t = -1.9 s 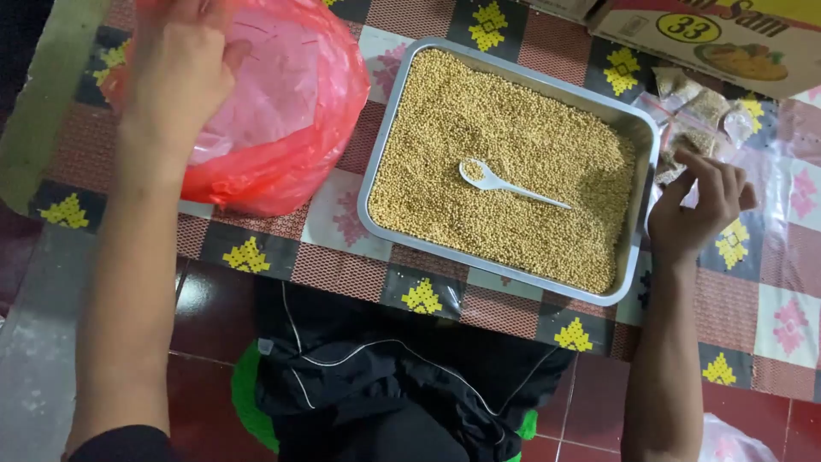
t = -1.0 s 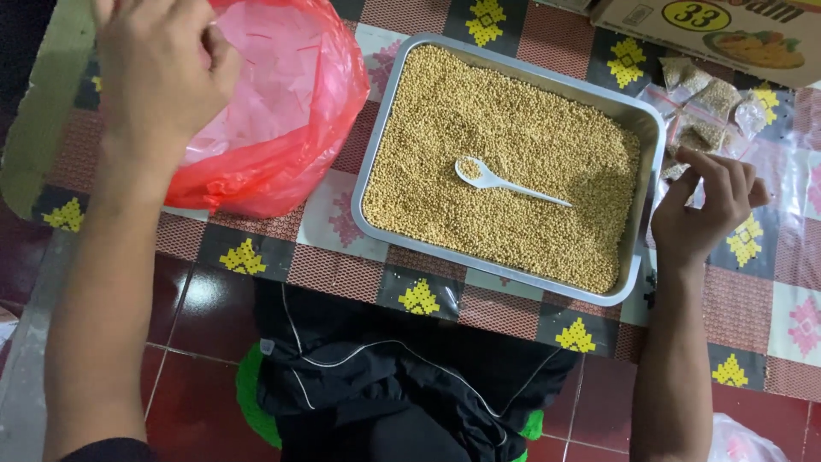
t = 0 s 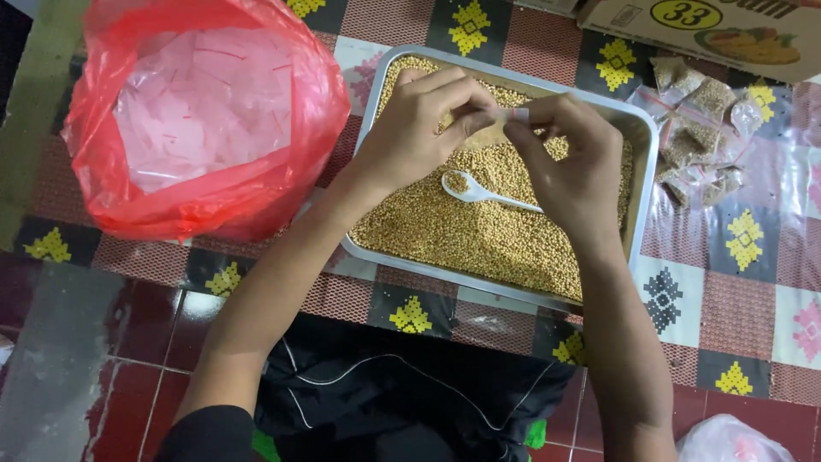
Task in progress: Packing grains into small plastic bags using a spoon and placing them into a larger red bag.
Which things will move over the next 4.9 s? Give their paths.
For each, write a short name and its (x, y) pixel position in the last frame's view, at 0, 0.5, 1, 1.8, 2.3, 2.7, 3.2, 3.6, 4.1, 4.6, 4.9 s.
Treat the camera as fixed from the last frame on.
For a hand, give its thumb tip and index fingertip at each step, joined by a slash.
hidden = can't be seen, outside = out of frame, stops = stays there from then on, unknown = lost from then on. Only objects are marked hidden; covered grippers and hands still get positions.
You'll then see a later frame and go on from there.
white plastic spoon: (489, 195) (489, 195) (489, 195) (489, 195) (490, 198) (542, 174) (499, 171) (546, 169) (525, 148) (564, 100) (487, 186)
small clear zip bag: (498, 124) (477, 150) (470, 138) (469, 147) (439, 105) (435, 109) (440, 134) (445, 147) (464, 151) (457, 121) (432, 101)
left hand: (499, 130)/(490, 118) (509, 194)/(511, 120) (496, 155)/(496, 135) (476, 163)/(479, 166) (432, 102)/(466, 108) (467, 137)/(459, 102) (448, 165)/(461, 116) (458, 180)/(465, 131) (488, 187)/(479, 141) (468, 113)/(480, 118) (415, 58)/(469, 79)
right hand: (507, 126)/(513, 121) (491, 136)/(508, 167) (507, 142)/(495, 123) (483, 157)/(486, 157) (498, 216)/(503, 202) (565, 174)/(562, 177) (505, 175)/(501, 171) (560, 176)/(557, 167) (536, 149)/(544, 144) (599, 95)/(599, 126) (505, 189)/(504, 170)

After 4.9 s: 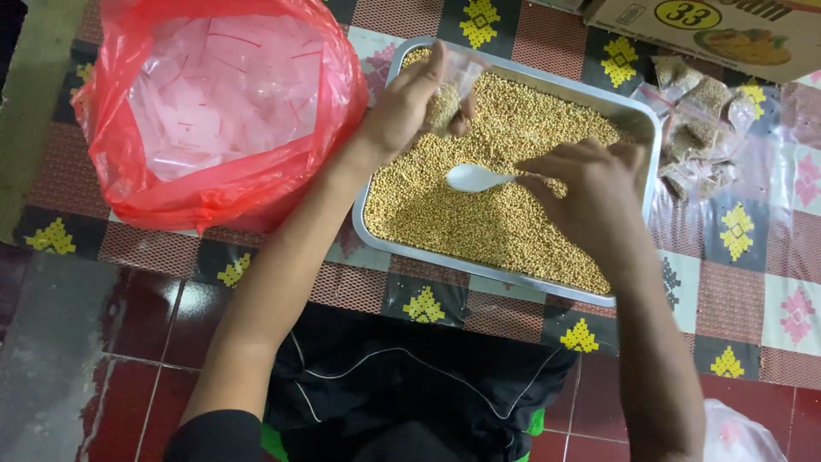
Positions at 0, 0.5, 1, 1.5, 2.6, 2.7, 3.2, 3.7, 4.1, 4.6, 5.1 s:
small clear zip bag: (450, 94) (500, 136) (518, 151) (500, 157) (662, 73) (751, 42) (744, 108) stops
left hand: (437, 51)/(485, 73) (502, 152)/(520, 124) (495, 168)/(486, 165) (512, 152)/(506, 143) (500, 113)/(513, 103) (501, 103)/(515, 93) (225, 84)/(257, 89) (210, 52)/(215, 10) (218, 29)/(227, 8) (135, 55)/(117, 52) (439, 118)/(484, 126)
right hand: (517, 181)/(516, 163) (523, 140)/(523, 128) (550, 134)/(555, 138) (525, 148)/(530, 130) (709, 81)/(679, 80) (798, 65)/(777, 51) (759, 173)/(752, 159) (742, 202)/(751, 177) (741, 200)/(749, 180) (769, 206)/(772, 190) (668, 157)/(652, 145)

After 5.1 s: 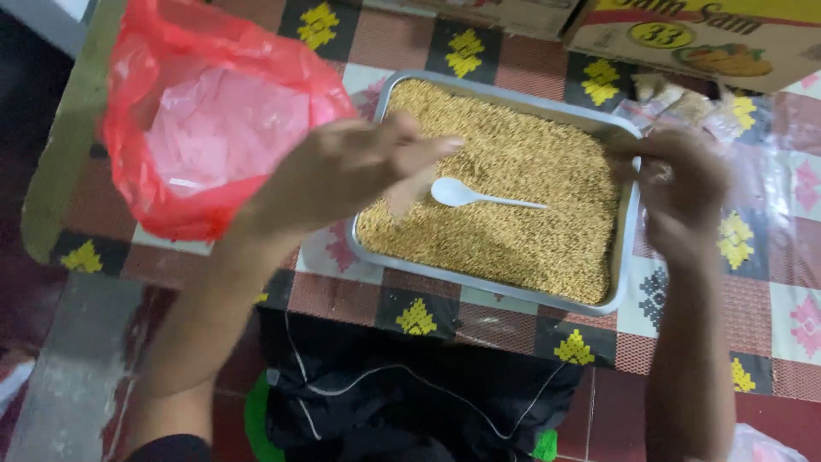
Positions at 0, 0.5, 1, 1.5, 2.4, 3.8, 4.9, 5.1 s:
white plastic spoon: (480, 198) (480, 198) (480, 198) (480, 198) (477, 190) (496, 157) (491, 101) (532, 85)
small clear zip bag: (408, 190) (455, 159) (497, 132) (486, 127) (425, 88) (434, 128) (454, 132) (446, 121)
left hand: (412, 135)/(445, 139) (503, 134)/(560, 158) (474, 144)/(485, 109) (448, 112)/(449, 73) (429, 94)/(442, 102) (445, 152)/(446, 106) (468, 161)/(463, 116) (451, 122)/(455, 105)
right hand: (633, 162)/(620, 152) (487, 188)/(484, 151) (495, 150)/(532, 76) (505, 137)/(502, 136) (480, 192)/(487, 188) (514, 162)/(508, 158) (515, 70)/(505, 93) (576, 72)/(570, 73)

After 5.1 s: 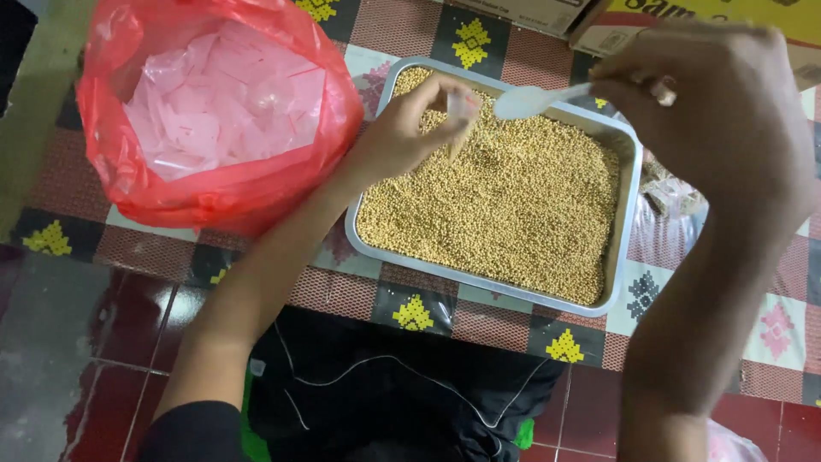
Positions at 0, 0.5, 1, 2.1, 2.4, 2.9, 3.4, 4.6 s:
white plastic spoon: (559, 95) (507, 173) stops
small clear zip bag: (460, 122) (473, 158) (490, 157) (742, 119) (730, 113) stops
small clear zip bag: hidden hidden hidden hidden hidden hidden (497, 127) (487, 144)
left hand: (469, 125)/(468, 106) (476, 140)/(503, 112) (482, 167)/(491, 154) (422, 98)/(443, 94) (236, 108)/(239, 72) (246, 96)/(243, 71) (507, 104)/(500, 90) (504, 181)/(509, 120)
right hand: (600, 84)/(594, 85) (487, 172)/(500, 138) (492, 169)/(502, 156) (745, 149)/(737, 112) (769, 150)/(765, 128) (755, 151)/(749, 135) (540, 156)/(536, 117) (505, 184)/(508, 173)

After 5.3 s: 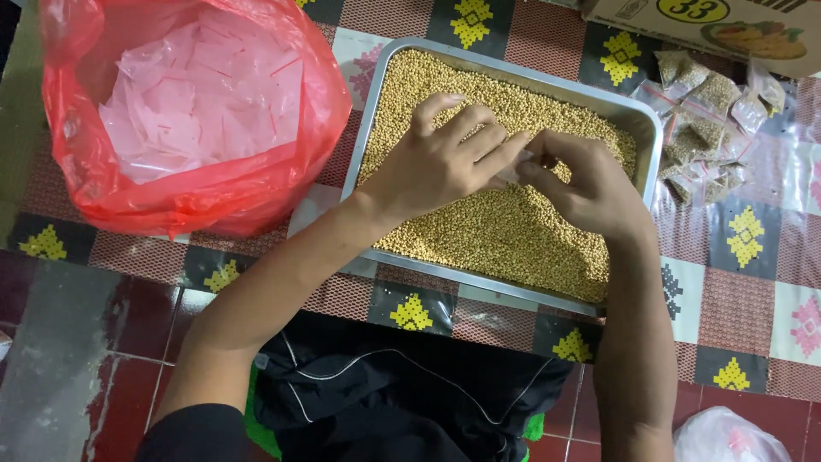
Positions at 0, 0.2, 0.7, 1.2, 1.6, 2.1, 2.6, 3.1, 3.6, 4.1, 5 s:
white plastic spoon: (502, 171) (502, 171) (502, 171) (502, 171) (502, 171) (499, 167) (525, 155) (509, 143) (530, 155) (557, 141) (570, 91)
small clear zip bag: (511, 171) (503, 171) (501, 162) (501, 168) (494, 141) (484, 120) (471, 108) (467, 117) (468, 122) (476, 128) (478, 120)
left hand: (516, 165)/(515, 140) (524, 204)/(524, 145) (507, 182)/(517, 143) (507, 182)/(517, 150) (504, 169)/(515, 129) (495, 148)/(502, 101) (485, 131)/(489, 90) (472, 134)/(477, 106) (472, 143)/(482, 111) (481, 152)/(492, 118) (489, 138)/(485, 112)
right hand: (519, 175)/(520, 173) (526, 172)/(529, 186) (526, 160)/(526, 167) (518, 164)/(523, 170) (535, 155)/(526, 156) (514, 182)/(517, 158) (547, 163)/(544, 153) (527, 143)/(528, 143) (548, 159)/(549, 152) (575, 144)/(575, 135) (627, 88)/(610, 117)

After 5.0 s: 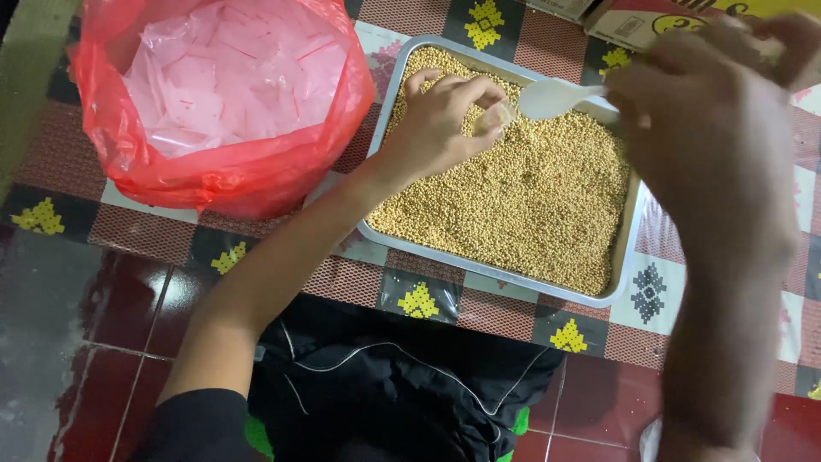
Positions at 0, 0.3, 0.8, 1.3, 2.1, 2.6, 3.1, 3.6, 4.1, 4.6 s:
white plastic spoon: (588, 92) (533, 186) stops
small clear zip bag: (493, 118) (487, 104) (497, 123) (507, 126) (695, 59) hidden hidden hidden hidden hidden
small clear zip bag: hidden hidden hidden hidden hidden hidden hidden (432, 100) (525, 164) (521, 154)
left hand: (502, 136)/(500, 111) (490, 92)/(510, 62) (510, 150)/(523, 80) (507, 135)/(507, 113) (513, 115)/(520, 80) (443, 84)/(446, 79) (309, 89)/(303, 53) (415, 122)/(432, 50) (518, 195)/(556, 115) (526, 177)/(552, 141)
right hand: (637, 93)/(623, 118) (554, 170)/(559, 145) (509, 127)/(515, 119) (500, 134)/(512, 120) (727, 56)/(720, 46) (692, 125)/(678, 115) (671, 129)/(655, 123) (670, 115)/(676, 125) (527, 164)/(565, 129) (519, 176)/(558, 132)

